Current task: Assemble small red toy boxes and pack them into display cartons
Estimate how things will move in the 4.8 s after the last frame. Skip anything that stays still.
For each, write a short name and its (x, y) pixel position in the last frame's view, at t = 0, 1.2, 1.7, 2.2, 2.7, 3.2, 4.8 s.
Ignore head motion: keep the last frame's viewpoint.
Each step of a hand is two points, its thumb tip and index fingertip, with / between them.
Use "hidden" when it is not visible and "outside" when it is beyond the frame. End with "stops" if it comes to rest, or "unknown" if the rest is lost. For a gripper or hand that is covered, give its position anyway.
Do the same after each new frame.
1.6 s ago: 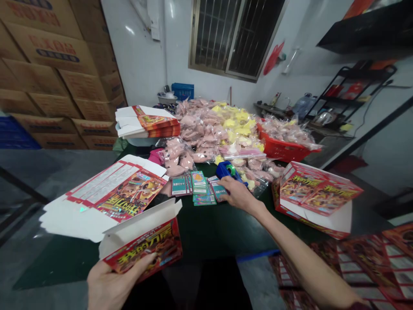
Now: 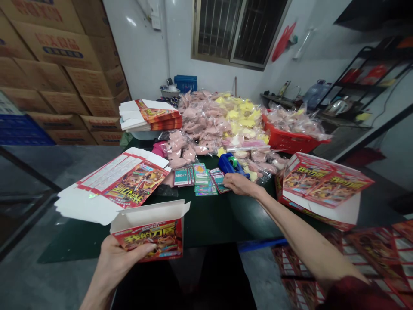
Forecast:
red toy box: (151, 234) (141, 239) (143, 244) (132, 237) (173, 216) (187, 224) (181, 216)
trading card: hidden hidden hidden (217, 180) (210, 205) (189, 220) hidden
left hand: (156, 243)/(150, 233) (143, 244)/(139, 238) (146, 249)/(140, 245) (135, 246)/(129, 238) (172, 226)/(167, 219) (183, 236)/(180, 222) (182, 219)/(177, 221)
right hand: (225, 184)/(228, 190) (199, 179)/(200, 174) (201, 180)/(202, 178) (207, 165)/(204, 166) (220, 207)/(218, 199) (228, 217)/(207, 219) (228, 201)/(226, 184)

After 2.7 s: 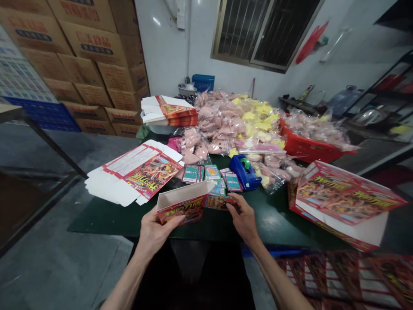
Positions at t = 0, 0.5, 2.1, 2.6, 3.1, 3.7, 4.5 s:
red toy box: (184, 207) (197, 216) (194, 206) hidden hidden (196, 214) (194, 219)
trading card: (219, 202) (205, 209) hidden hidden hidden hidden hidden
bagged pink and yellow toy: hidden hidden hidden (273, 179) (275, 173) (222, 173) (188, 194)
left hand: (183, 216)/(178, 209) (193, 226)/(190, 213) (196, 209)/(191, 210) unknown
right hand: (229, 205)/(228, 197) (242, 213)/(225, 209) (243, 198)/(244, 181) (266, 178)/(273, 176) (271, 160)/(273, 158) (214, 194)/(221, 187) (211, 212)/(212, 203)

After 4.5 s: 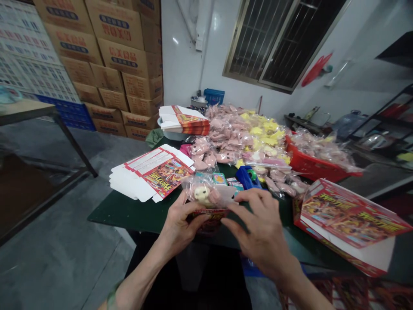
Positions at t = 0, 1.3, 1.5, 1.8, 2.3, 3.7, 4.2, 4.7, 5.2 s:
red toy box: (208, 217) (206, 206) (203, 195) (207, 199) (209, 203) (206, 207) (215, 208) stops
left hand: (207, 213)/(209, 212) (201, 214)/(183, 185) (198, 204)/(185, 187) (193, 204)/(196, 194) (198, 192)/(196, 192) (204, 211)/(205, 198) (210, 211)/(212, 202) (209, 209)/(210, 201) (210, 208)/(210, 202)
right hand: (225, 210)/(226, 203) (227, 221)/(233, 207) (228, 208)/(240, 192) (222, 203)/(221, 193) (229, 202)/(224, 196) (224, 217)/(224, 202) (265, 182)/(265, 185) (265, 177)/(264, 178) (268, 189)/(266, 189)

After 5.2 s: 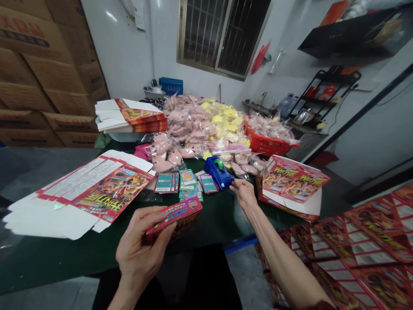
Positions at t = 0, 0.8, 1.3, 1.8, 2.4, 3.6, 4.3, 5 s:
red toy box: (176, 220) (173, 228) (171, 233) (174, 234) (273, 246) (308, 186) (305, 189) (302, 192)
red toy box: (97, 189) (97, 189) (97, 189) (97, 189) (97, 189) (97, 189) (96, 197) (172, 213)
left hand: (170, 222)/(167, 216) (172, 224)/(162, 214) (169, 232)/(180, 219) (176, 214)/(178, 206) (212, 239)/(218, 214) (266, 219)/(279, 202) (108, 212)/(97, 193) (170, 215)/(160, 191)
right hand: (234, 177)/(233, 177) (198, 226)/(198, 243) (180, 225)/(182, 241) (170, 245)/(167, 249) (260, 236)/(247, 216) (312, 188)/(323, 174) (117, 181)/(123, 169) (167, 197)/(168, 207)

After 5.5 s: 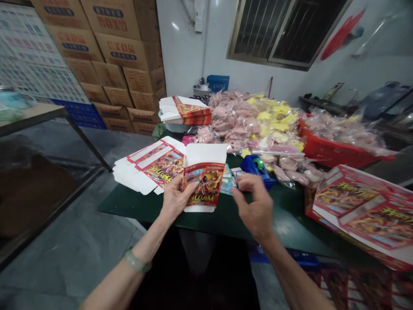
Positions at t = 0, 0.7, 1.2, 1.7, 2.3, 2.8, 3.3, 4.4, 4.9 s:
red toy box: (203, 179) (214, 188) (216, 188) (220, 190) (223, 195) (223, 194) (223, 193) (220, 192) (216, 195)
left hand: (198, 182)/(196, 180) (203, 189)/(189, 164) (199, 171)/(202, 165) (207, 176)/(211, 179) (216, 187)/(221, 180) (213, 188)/(224, 183) (217, 195)/(219, 177) (219, 192)/(209, 166) (211, 194)/(201, 174)
right hand: (233, 189)/(237, 188) (235, 189)/(236, 173) (239, 184)/(232, 181) (245, 185)/(238, 180) (244, 192)/(240, 186) (246, 192)/(242, 191) (237, 200)/(242, 184) (236, 200)/(238, 190) (270, 173)/(272, 174)

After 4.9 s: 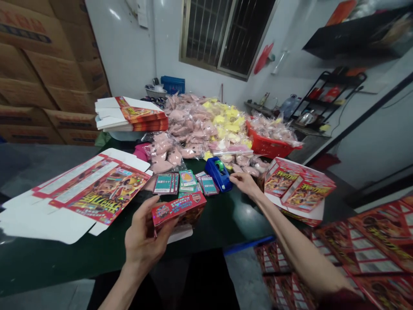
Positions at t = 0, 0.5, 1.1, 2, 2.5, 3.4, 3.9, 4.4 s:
red toy box: (179, 215) (178, 214) (181, 215) (179, 220) (179, 218) (174, 224) hidden hidden
left hand: (173, 216)/(157, 197) (172, 215)/(158, 197) (173, 214)/(159, 197) (172, 224)/(185, 207) (183, 209)/(183, 203) (173, 237)/(165, 231) unknown
right hand: (231, 175)/(232, 175) (234, 175)/(233, 175) (231, 198)/(231, 205) (184, 218)/(184, 236) (172, 230)/(175, 247) (179, 230)/(165, 223) (235, 170)/(237, 167) (262, 167)/(255, 160)

